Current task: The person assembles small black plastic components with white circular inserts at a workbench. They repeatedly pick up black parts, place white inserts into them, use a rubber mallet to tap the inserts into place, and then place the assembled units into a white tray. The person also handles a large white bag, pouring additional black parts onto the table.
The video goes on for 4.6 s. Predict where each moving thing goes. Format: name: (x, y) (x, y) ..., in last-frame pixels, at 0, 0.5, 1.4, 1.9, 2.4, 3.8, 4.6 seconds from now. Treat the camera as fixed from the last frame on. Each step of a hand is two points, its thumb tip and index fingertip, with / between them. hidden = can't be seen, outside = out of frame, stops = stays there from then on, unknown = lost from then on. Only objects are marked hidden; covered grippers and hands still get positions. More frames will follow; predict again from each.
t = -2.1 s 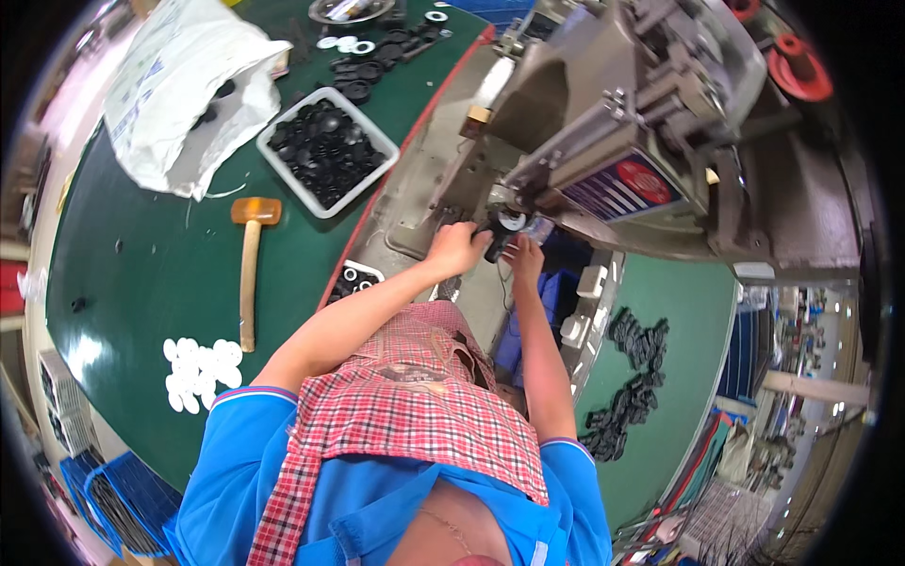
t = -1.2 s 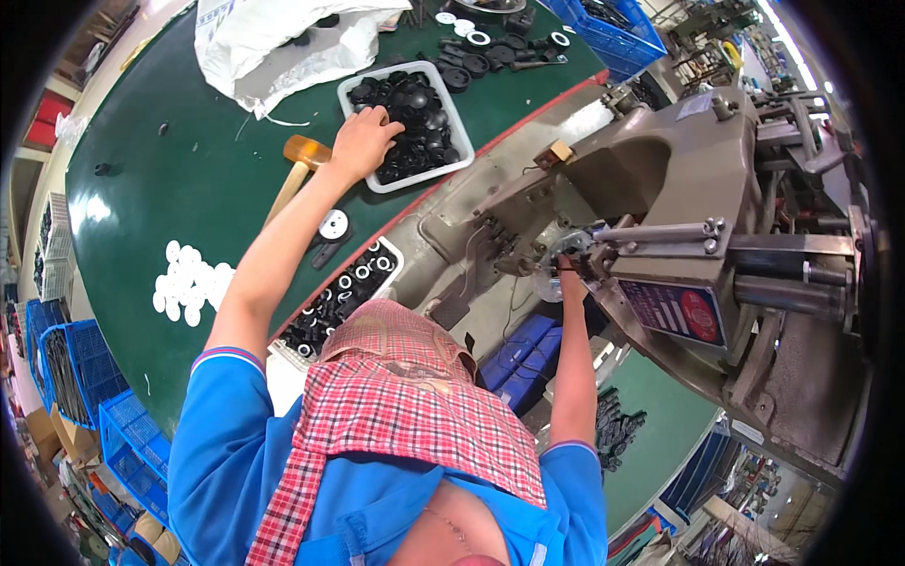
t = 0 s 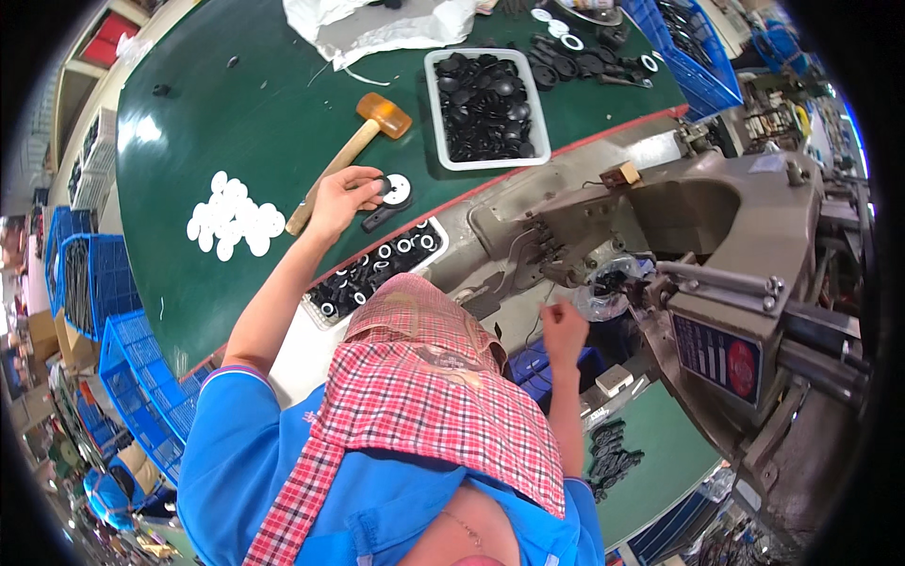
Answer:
orange rubber mallet with wooden handle: (353, 149) (353, 149) (363, 137) (345, 177) (368, 204) (358, 145) (358, 145)
black two-pronged plastic joint: hidden hidden hidden hidden hidden (524, 488) (521, 374)
left hand: (378, 183)/(380, 175) (388, 183)/(381, 189) (396, 162)/(366, 169) (352, 197)/(339, 191) (370, 214)/(349, 209) (491, 365)/(507, 355) (497, 378)/(506, 359)
right hand: (543, 306)/(553, 299) (391, 214)/(396, 171) (390, 213)/(400, 173) (390, 212)/(403, 174) (390, 215)/(402, 176) (536, 484)/(543, 497) (575, 369)/(539, 340)

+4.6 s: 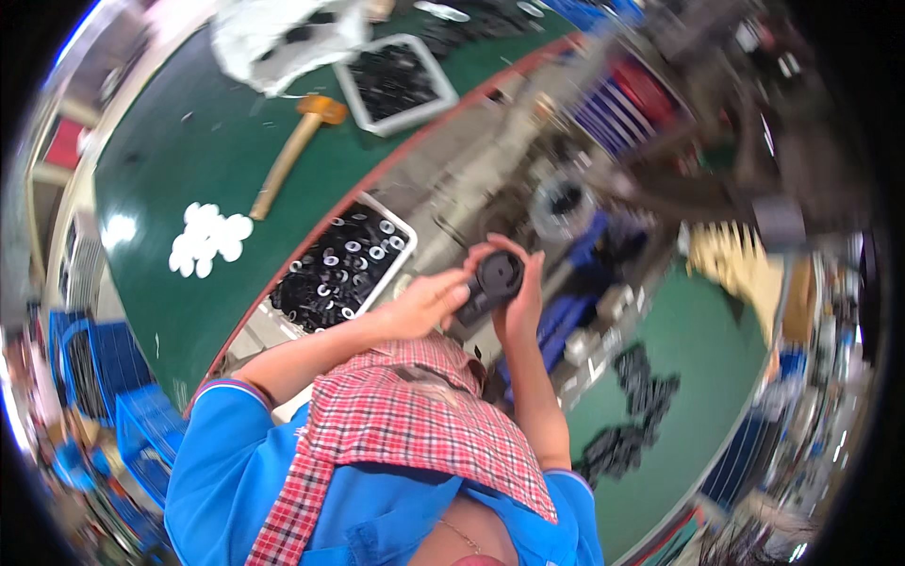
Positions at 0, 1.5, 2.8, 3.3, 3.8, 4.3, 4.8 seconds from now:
black two-pronged plastic joint: (491, 282) (357, 191) (403, 172) (383, 196) (380, 237) (387, 227) (404, 230)
white plastic disc: hidden hidden hidden hidden hidden (281, 195) (389, 193)
round black plastic cover: hidden hidden (374, 163) (374, 189) hidden hidden hidden
left hand: (467, 291)/(475, 279) (294, 40)/(294, 33) (387, 197)/(377, 134) (385, 218)/(370, 162) (299, 219)/(283, 200) (277, 199)/(273, 194) (392, 183)/(395, 180)
right hand: (540, 253)/(494, 240) (371, 159)/(349, 184) (437, 113)/(392, 141) (406, 143)/(380, 168) (378, 210)/(372, 216) (391, 197)/(382, 198) (417, 192)/(399, 196)

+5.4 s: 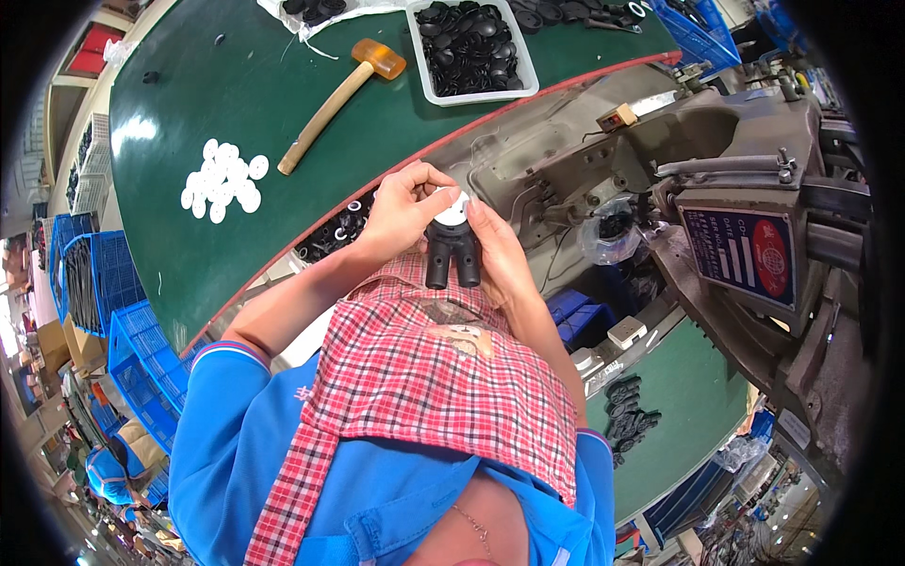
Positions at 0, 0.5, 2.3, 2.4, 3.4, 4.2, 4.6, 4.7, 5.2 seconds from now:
black two-pronged plastic joint: (452, 243) (456, 247) (591, 227) (588, 226) (594, 220) (380, 147) stops
white plastic disc: (451, 211) (454, 215) (605, 217) (602, 216) (609, 215) (386, 131) stops
left hand: (454, 192)/(452, 193) (455, 205)/(453, 197) (611, 197)/(608, 196) (612, 196)/(608, 195) (573, 210)/(563, 206) (376, 118)/(369, 106) (489, 37)/(484, 25) (489, 34)/(483, 24) (460, 55)/(452, 54)
right hand: (477, 199)/(445, 201) (480, 201)/(443, 205) (615, 226)/(607, 219) (614, 226)/(606, 219) (598, 246)/(587, 240) (616, 229)/(624, 230) (610, 221)/(619, 222) stops

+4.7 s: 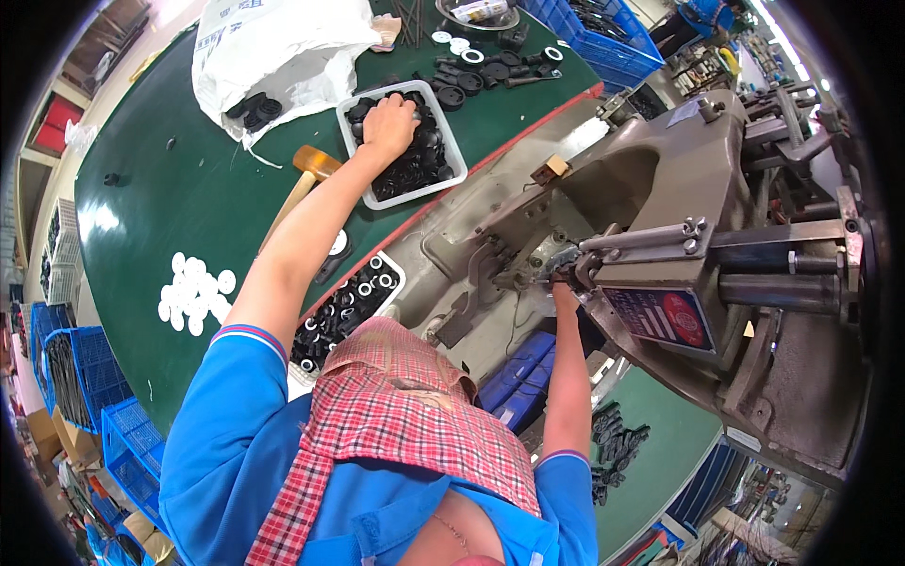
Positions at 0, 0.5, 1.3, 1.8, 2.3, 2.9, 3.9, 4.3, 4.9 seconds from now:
orange rubber mallet with wooden handle: (300, 191) (300, 191) (300, 191) (300, 191) (300, 191) (297, 195) (291, 237) (298, 203) (291, 213)
black two-pronged plastic joint: (334, 255) (334, 255) (334, 255) (334, 255) (337, 251) (327, 250) (328, 248) (372, 289) hidden
white plastic disc: (338, 242) (338, 242) (338, 242) (338, 242) (337, 239) (331, 238) (332, 237) (383, 280) hidden
small black domed cap: hidden (376, 156) (320, 241) (335, 240) (340, 240) (334, 238) (336, 236) (388, 281) hidden
left hand: (418, 121)/(411, 111) (393, 154)/(386, 153) (314, 237)/(317, 239) (334, 241)/(328, 248) (339, 240)/(325, 251) (308, 207)/(292, 200) (297, 256)/(281, 258) (303, 221)/(288, 200) (325, 236)/(315, 213)
right hand: (559, 266)/(568, 264) (557, 267)/(566, 262) (548, 276)/(547, 277) (386, 281)/(389, 249) (341, 262)/(341, 222) (338, 261)/(340, 222) (336, 254)/(342, 217) (378, 300)/(391, 276) (560, 390)/(565, 388)

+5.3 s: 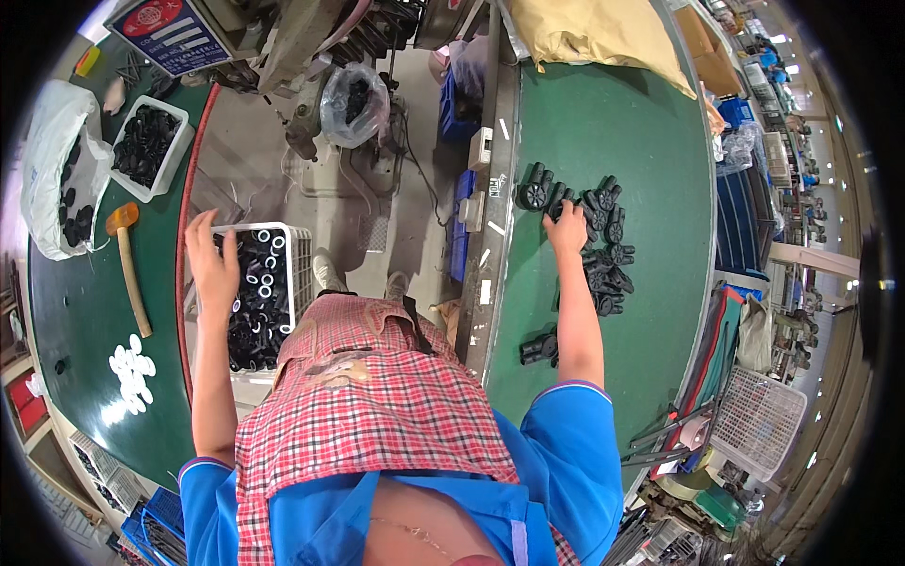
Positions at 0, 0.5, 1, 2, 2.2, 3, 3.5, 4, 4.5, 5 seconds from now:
black two-pronged plastic joint: (561, 204) (379, 273) (182, 282) (151, 232) (126, 251) (159, 269) (136, 270) (152, 255) (142, 263) (141, 266)
white plastic disc: hidden hidden (138, 345) (138, 345) (138, 345) (137, 344) (148, 255) (181, 229) (178, 237) (182, 239)
round black plastic cover: hidden hidden hidden hidden (157, 235) (196, 243) hidden hidden hidden hidden
left hand: (227, 231)/(214, 210) (337, 242)/(349, 233) (220, 288)/(223, 269) (151, 239)/(136, 192) (177, 252)/(144, 205) (145, 331)/(133, 332) (141, 249)/(148, 240) (177, 215)/(183, 216) (177, 221)/(180, 224) (182, 230)/(177, 218)
right hand: (544, 219)/(564, 202) (435, 291)/(410, 251) (232, 193)/(212, 230) (202, 170)/(187, 208) (182, 182)/(178, 216) (189, 199)/(187, 253) (171, 223)/(177, 245) (187, 198)/(188, 233) stops

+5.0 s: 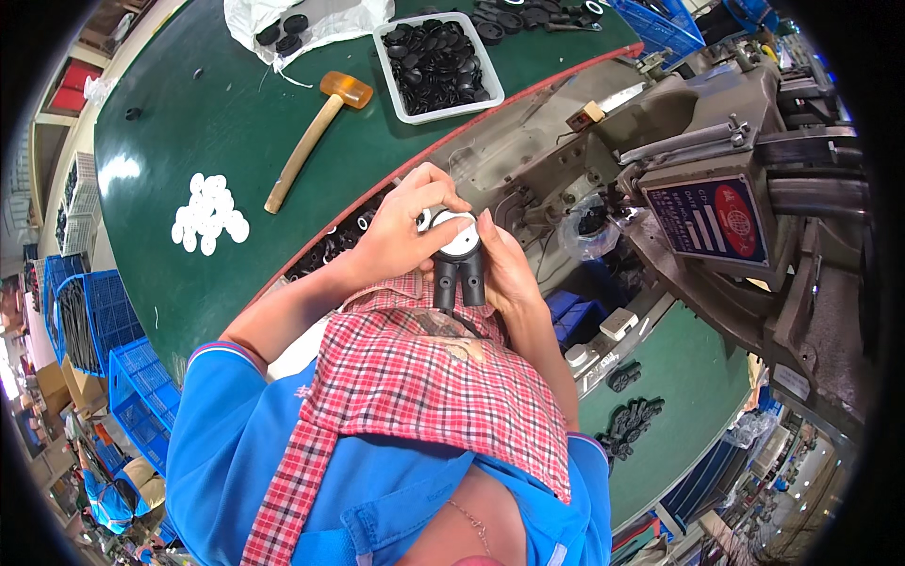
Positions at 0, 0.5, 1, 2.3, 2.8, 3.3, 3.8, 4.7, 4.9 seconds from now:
black two-pronged plastic joint: (458, 263) (470, 264) (510, 241) (562, 219) (567, 221) (365, 162) (363, 158) stops
white plastic disc: (457, 233) (474, 240) (510, 242) (577, 210) (580, 215) (369, 147) stops
left hand: (459, 223)/(463, 207) (481, 211)/(502, 214) (503, 216)/(516, 221) (548, 214)/(534, 212) (549, 211)/(537, 209) (352, 167)/(353, 166) (348, 167)/(345, 165) stops
right hand: (489, 210)/(443, 220) (495, 223)/(471, 207) (527, 241)/(533, 201) (593, 234)/(577, 230) (577, 217)/(578, 218) (577, 224)/(582, 227) (586, 214)/(594, 209) (557, 222)/(570, 212) (521, 243)/(537, 228)

